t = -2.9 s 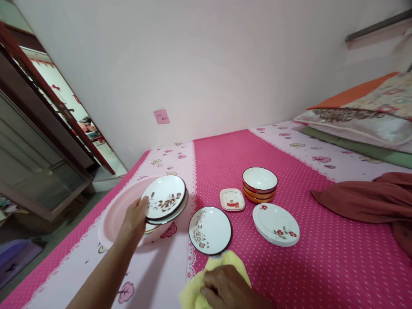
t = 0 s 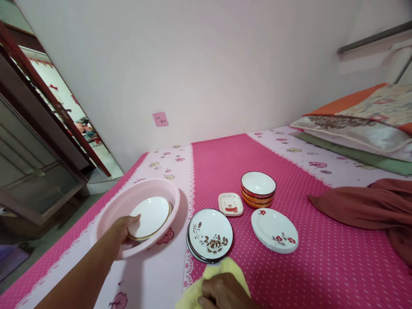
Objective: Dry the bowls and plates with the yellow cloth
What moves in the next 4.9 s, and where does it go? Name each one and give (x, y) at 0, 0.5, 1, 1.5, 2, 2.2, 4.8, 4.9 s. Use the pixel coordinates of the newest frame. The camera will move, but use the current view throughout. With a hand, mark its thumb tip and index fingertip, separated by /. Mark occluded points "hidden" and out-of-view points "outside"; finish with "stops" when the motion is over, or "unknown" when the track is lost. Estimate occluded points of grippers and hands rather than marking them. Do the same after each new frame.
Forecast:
yellow cloth: (216, 286) (216, 286) (215, 286) (216, 286) (213, 289) (223, 291) stops
right hand: (206, 301)/outside (206, 301)/outside (206, 301)/outside (206, 304)/outside (219, 261)/(219, 268) (232, 231)/(233, 220) (230, 220)/(226, 215) (224, 219)/(220, 213)

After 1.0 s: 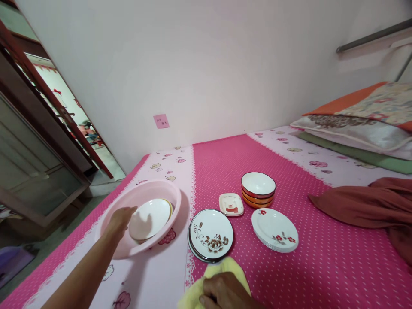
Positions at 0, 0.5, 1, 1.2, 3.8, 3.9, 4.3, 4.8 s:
yellow cloth: (216, 286) (217, 286) (213, 288) (223, 290) stops
left hand: (137, 204)/(134, 207) (178, 237)/(178, 235) (184, 233)/(184, 230) (187, 231)/(188, 226) unknown
right hand: (206, 300)/outside (206, 303)/outside (219, 260)/(219, 268) (232, 232)/(233, 220) (230, 221)/(226, 216) (224, 219)/(220, 214) (224, 215)/(221, 209) (229, 219)/(227, 213)

